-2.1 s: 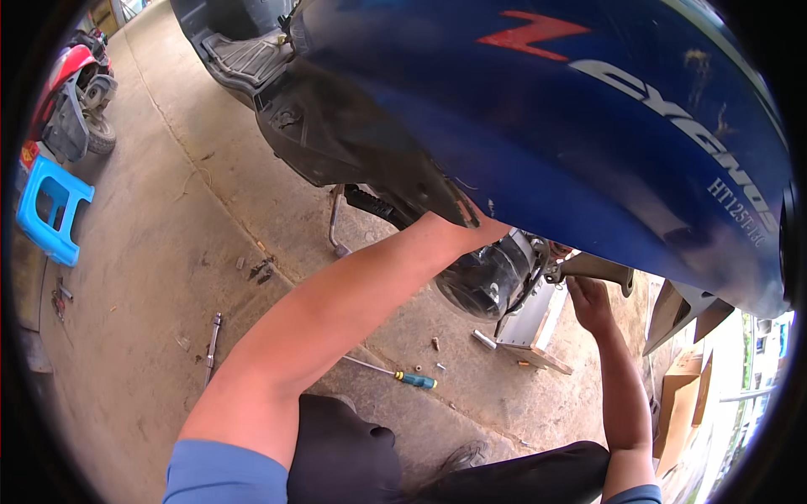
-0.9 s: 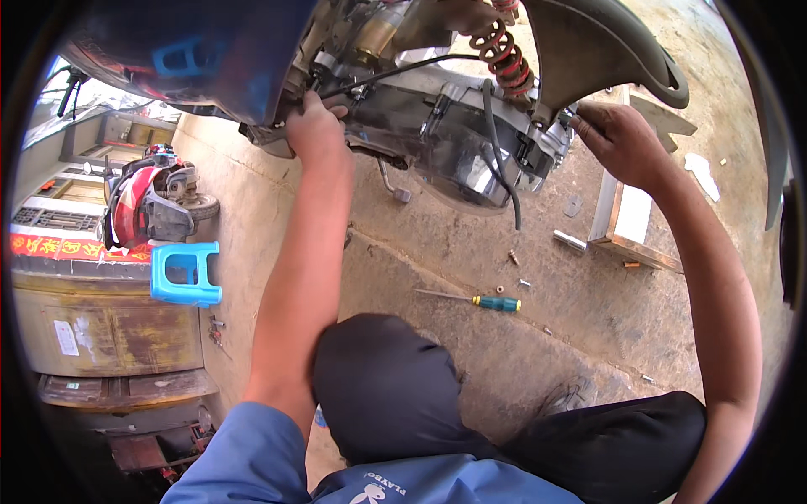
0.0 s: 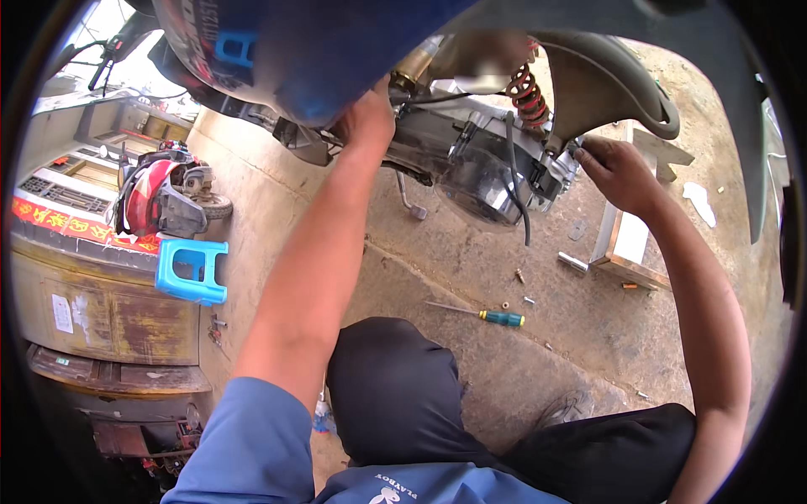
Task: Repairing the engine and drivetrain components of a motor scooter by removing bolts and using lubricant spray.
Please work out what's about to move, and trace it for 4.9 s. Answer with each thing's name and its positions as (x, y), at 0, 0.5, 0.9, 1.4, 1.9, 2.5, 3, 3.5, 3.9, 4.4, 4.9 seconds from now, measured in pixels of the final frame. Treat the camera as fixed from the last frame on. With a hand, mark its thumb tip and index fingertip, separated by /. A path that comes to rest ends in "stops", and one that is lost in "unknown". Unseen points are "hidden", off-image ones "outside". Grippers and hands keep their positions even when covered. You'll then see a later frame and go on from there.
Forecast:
black brake cable: (439, 98) (440, 95) (441, 94) (437, 85) (446, 81) (450, 88) stops
left hand: (379, 75)/(362, 87) (384, 91)/(359, 80) (381, 95)/(350, 90) (377, 107)/(357, 96) (369, 77)/(372, 94) (426, 131)/(407, 89) (426, 139)/(425, 107) (442, 135)/(426, 101) (445, 125)/(425, 86) (454, 134)/(430, 104) (458, 137)/(431, 103)

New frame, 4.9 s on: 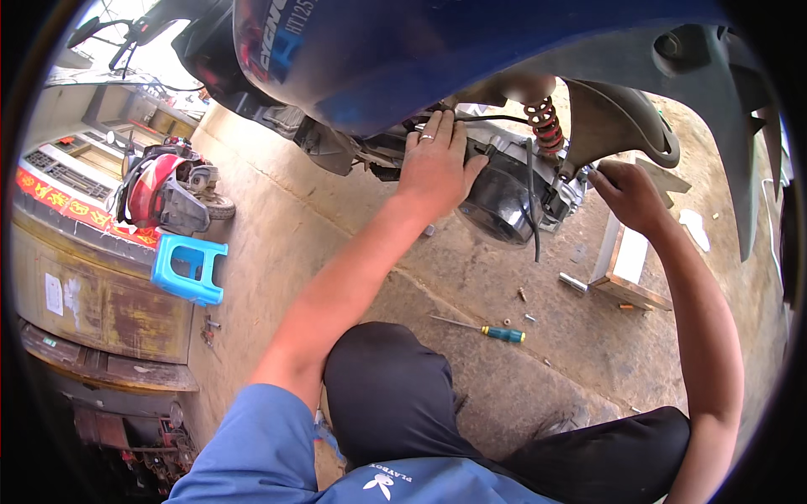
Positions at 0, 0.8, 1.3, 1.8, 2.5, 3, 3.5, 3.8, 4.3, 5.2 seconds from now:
black kick-start lever: (386, 173) (386, 173) (386, 173) (386, 173) (386, 173) (386, 173) (383, 174) (383, 175) (395, 177) (424, 183)
left hand: (481, 158)/(458, 123) (470, 175)/(466, 146) (510, 249)/(525, 232) (500, 227)/(515, 214) (495, 317)/(489, 306) (387, 192)/(386, 188) (420, 174)/(392, 160) (415, 164)/(381, 159) (378, 188)/(385, 163) (415, 167)/(374, 162)
right hand: (593, 174)/(608, 185) (583, 172)/(585, 171) (589, 171)/(591, 175) (583, 161)/(586, 162) (597, 166)/(595, 161) (616, 175)/(615, 175) (638, 177)/(635, 178) (642, 181)/(638, 181) (631, 177)/(627, 180) (608, 179)/(604, 178)

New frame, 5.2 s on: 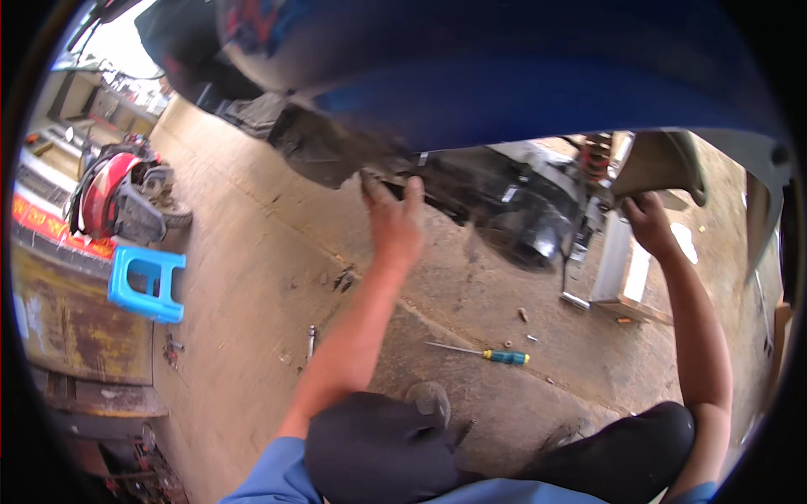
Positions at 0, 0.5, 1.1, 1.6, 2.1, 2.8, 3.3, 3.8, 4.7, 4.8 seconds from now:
black kick-start lever: (431, 202) (460, 212) (424, 199) stops
small metal bushing: hidden hidden hidden (662, 297) hidden hidden hidden hidden (589, 334) (589, 334)
left hand: (418, 181)/(363, 172) (455, 216)/(450, 199) (595, 257)/(596, 249) (582, 328)/(586, 317) (517, 380)/(520, 369) (547, 408)/(549, 405) (545, 395)/(545, 392) (541, 406)/(546, 397) (565, 418)/(567, 414) (567, 416)/(569, 412)
right hand: (620, 199)/(614, 197) (608, 183)/(602, 172) (601, 194)/(592, 185) (655, 297)/(649, 293) (578, 337)/(586, 335) (561, 431)/(562, 426) (571, 465)/(579, 464) outside (682, 413)/(680, 406) (677, 393)/(675, 387)

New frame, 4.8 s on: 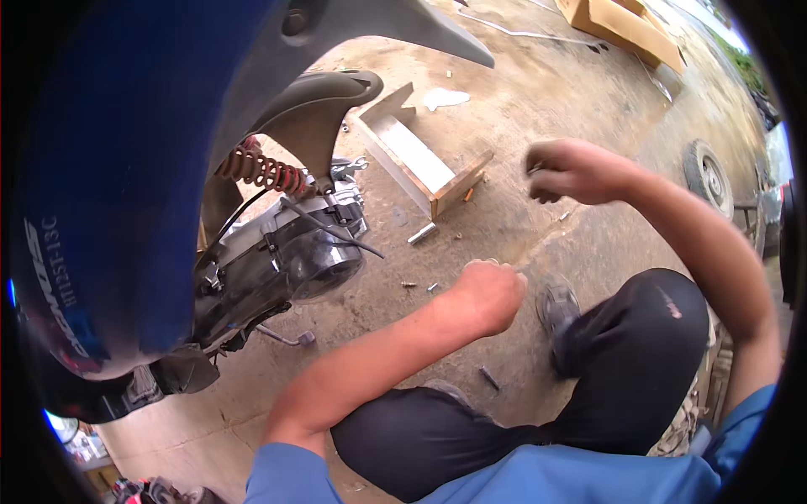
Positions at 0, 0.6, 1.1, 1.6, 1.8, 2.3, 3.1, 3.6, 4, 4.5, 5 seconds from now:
left hand: (503, 300)/(502, 296) (429, 312)/(420, 302) (463, 280)/(448, 268) (444, 296)/(439, 283) (443, 292)/(438, 279) (442, 288)/(433, 275) (428, 283)/(415, 274) (386, 274)/(372, 267) (377, 278)/(364, 269) (287, 227)/(282, 232) (291, 238)/(279, 240)
right hand: (544, 188)/(540, 185) (350, 158)/(349, 160) (351, 164)/(349, 170) (354, 158)/(354, 167) (351, 159)/(352, 167) (348, 161)/(353, 167) (364, 149)/(377, 157) (484, 245)/(483, 239) (504, 242)/(505, 240) (370, 153)/(368, 147) (359, 172)/(352, 166)

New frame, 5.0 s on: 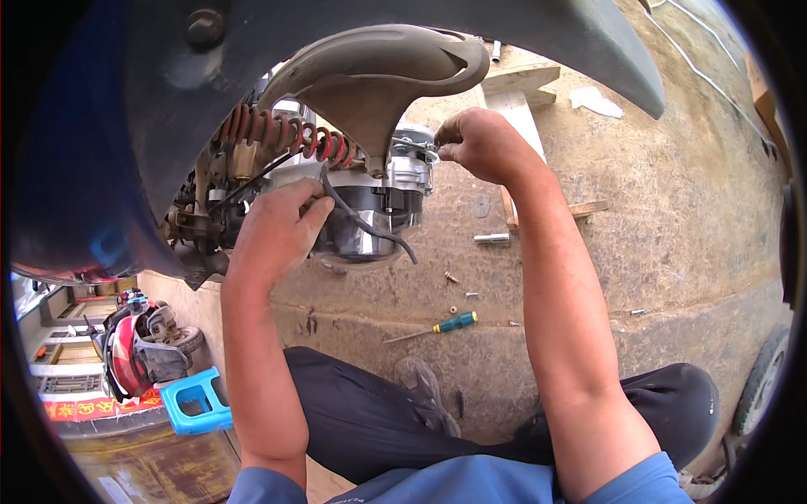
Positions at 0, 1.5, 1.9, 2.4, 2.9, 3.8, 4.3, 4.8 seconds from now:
black brake cable: (258, 176) hidden hidden (246, 183) (242, 188) (256, 176) (252, 178) (247, 180)
left hand: (325, 205)/(317, 198) (314, 173)/(315, 162) (325, 174)/(324, 164) (319, 163)/(316, 158) (315, 164)/(310, 145) (329, 191)/(331, 181) (291, 163)/(293, 150) (305, 173)/(306, 164)
right hand: (445, 152)/(441, 139) (411, 130)/(405, 114) (402, 134)/(392, 115) (424, 157)/(420, 134) (409, 129)/(404, 114) (401, 144)/(396, 137) (413, 142)/(406, 113) (405, 133)/(400, 97)

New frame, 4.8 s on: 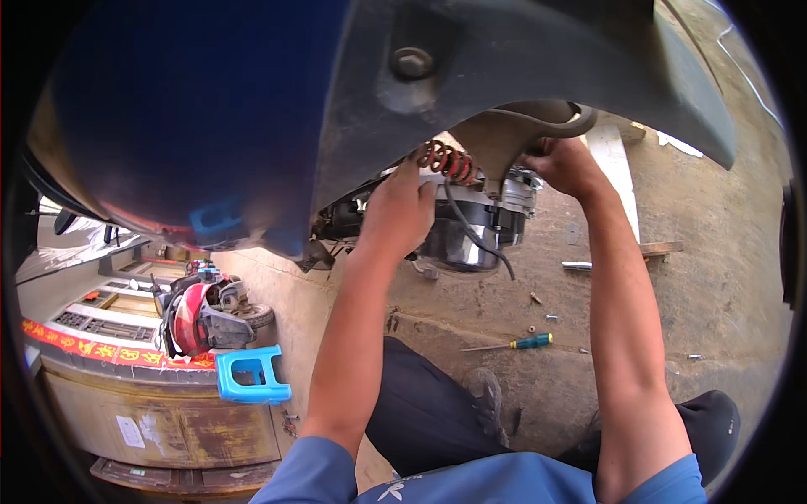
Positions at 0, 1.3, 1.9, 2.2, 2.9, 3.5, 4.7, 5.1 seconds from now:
black brake cable: (372, 184) hidden (398, 184) (392, 184) (383, 184) (384, 181) (380, 183) (376, 182)
left hand: (424, 184)/(424, 176) (509, 151)/(507, 145) (521, 135)/(519, 130) (519, 155)/(521, 139) (498, 153)/(496, 145) (517, 159)/(513, 151) (509, 155)/(505, 154) (504, 160)/(507, 160)
right hand: (515, 158)/(511, 124) (519, 167)/(511, 158) (522, 154)/(517, 146) (522, 157)/(519, 147) (512, 150)/(510, 147) (529, 153)/(530, 151) (550, 184)/(546, 173) (541, 178)/(539, 161)

